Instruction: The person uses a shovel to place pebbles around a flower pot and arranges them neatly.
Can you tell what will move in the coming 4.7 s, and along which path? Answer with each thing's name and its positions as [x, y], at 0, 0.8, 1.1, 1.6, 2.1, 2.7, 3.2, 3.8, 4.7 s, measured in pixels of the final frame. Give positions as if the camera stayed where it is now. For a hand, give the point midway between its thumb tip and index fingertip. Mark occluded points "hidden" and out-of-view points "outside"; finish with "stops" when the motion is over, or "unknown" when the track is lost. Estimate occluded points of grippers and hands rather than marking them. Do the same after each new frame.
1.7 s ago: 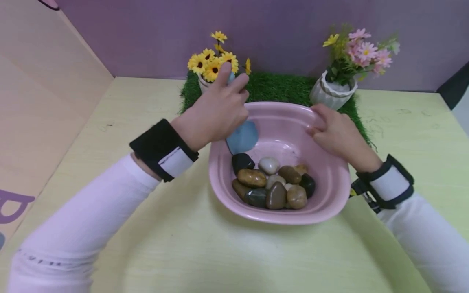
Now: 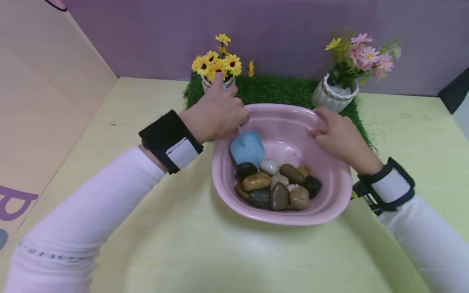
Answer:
light blue toy shovel: [247, 147] [251, 152] [253, 153] [273, 151] [278, 152] [283, 159] [283, 157] [285, 157] [289, 165]
round white pebble: [270, 166] [270, 166] [274, 162] [290, 148] [295, 149] [302, 156] [305, 155] [308, 155] [311, 168]
oblong dark brown pebble: [292, 173] [291, 171] [292, 169] [301, 166] [302, 168] [302, 171] [301, 172] [302, 173] [311, 187]
angular black pebble: [246, 170] [260, 176] [266, 173] [271, 170] [249, 155] stops
oblong golden brown pebble: [256, 181] [273, 183] [277, 183] [280, 183] [263, 166] stops
left hand: [238, 129] [235, 137] [237, 139] [253, 148] [254, 145] [261, 153] [260, 147] [262, 147] [267, 156]

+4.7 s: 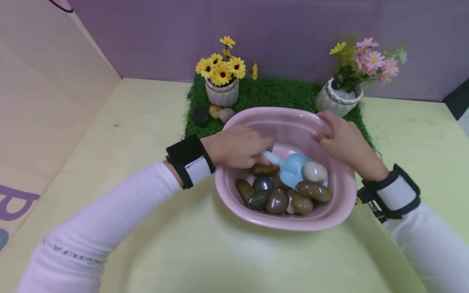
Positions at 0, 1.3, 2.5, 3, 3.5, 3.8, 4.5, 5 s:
light blue toy shovel: [292, 168] [290, 158] [271, 107] [259, 98] [250, 91] [244, 96] [236, 99] [231, 108]
round white pebble: [314, 172] [314, 159] [290, 100] [277, 91] [266, 81] [259, 87] [249, 92] [245, 102]
oblong dark brown pebble: [314, 191] [316, 180] [299, 114] [287, 103] [277, 91] [270, 98] [260, 100] [257, 106]
left hand: [270, 160] [265, 150] [246, 111] [236, 104] [226, 101] [223, 104] [216, 107] [213, 116]

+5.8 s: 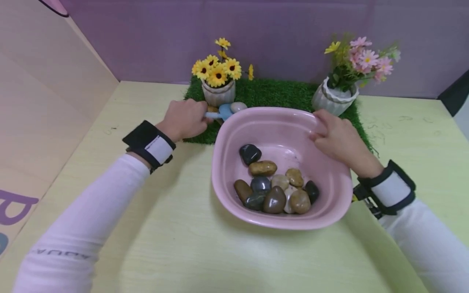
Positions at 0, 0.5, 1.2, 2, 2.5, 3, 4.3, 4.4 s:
light blue toy shovel: [224, 112] [222, 112] [226, 109] [224, 108] [226, 101] [251, 79] [254, 125] [254, 128]
left hand: [207, 120] [202, 114] [207, 110] [208, 111] [205, 105] [220, 78] [231, 105] [232, 111]

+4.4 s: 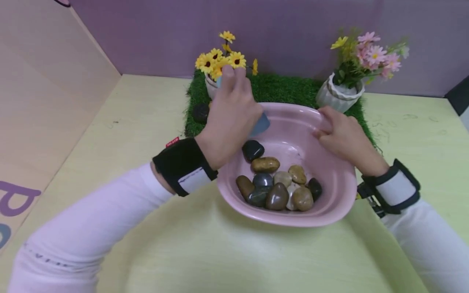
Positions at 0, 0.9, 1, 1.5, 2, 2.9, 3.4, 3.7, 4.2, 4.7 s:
light blue toy shovel: [259, 124] [252, 131] [251, 131] [253, 133] [254, 138] [254, 143] [255, 144] [255, 143] [260, 151] [263, 154]
angular black pebble: [253, 150] [258, 150] [260, 150] [263, 149] [268, 148] [270, 149] [270, 150] [270, 150] [275, 154] [277, 154]
oblong golden brown pebble: [265, 164] [265, 164] [265, 164] [265, 164] [265, 164] [272, 166] [272, 166] [272, 166] [279, 170] [283, 169]
left hand: [236, 106] [233, 111] [236, 110] [243, 110] [248, 118] [250, 124] [251, 121] [250, 120] [256, 126] [259, 133]

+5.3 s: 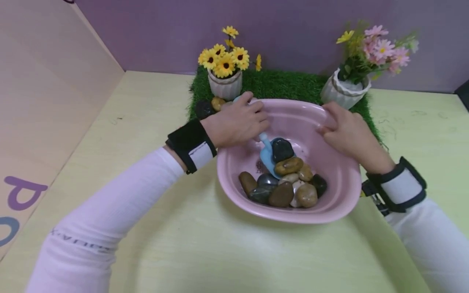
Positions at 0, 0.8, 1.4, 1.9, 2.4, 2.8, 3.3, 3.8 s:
light blue toy shovel: [268, 154] [280, 152] [279, 157] [282, 158] [284, 162] [288, 160] [291, 152] [285, 135]
angular black pebble: [282, 150] [293, 158] [293, 159] [296, 157] [299, 159] [303, 160] [307, 151] [303, 131]
oblong golden brown pebble: [289, 165] [308, 174] [302, 175] [307, 174] [308, 177] [316, 178] [321, 169] [321, 148]
left hand: [265, 128] [269, 132] [271, 141] [273, 142] [273, 146] [275, 147] [275, 139] [272, 123]

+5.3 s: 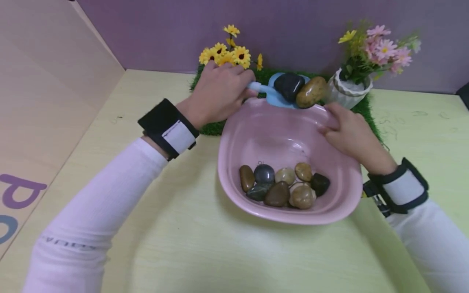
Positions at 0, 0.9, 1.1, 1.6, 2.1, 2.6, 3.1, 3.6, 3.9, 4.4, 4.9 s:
light blue toy shovel: [275, 93] [253, 81] [250, 85] [244, 91] [240, 98] [238, 100] [239, 99] [243, 96] [245, 95] [248, 93] [252, 90]
angular black pebble: [289, 85] [264, 72] [260, 77] [254, 86] [251, 94] [250, 96] [250, 96] [257, 94] [263, 95] stops
oblong golden brown pebble: [311, 92] [285, 73] [280, 78] [272, 87] [270, 93] [267, 95] [268, 95] hidden hidden hidden hidden
left hand: [254, 90] [232, 83] [230, 86] [229, 95] [227, 98] [225, 105] [228, 103] [227, 102] [226, 102] [228, 99] [231, 98]

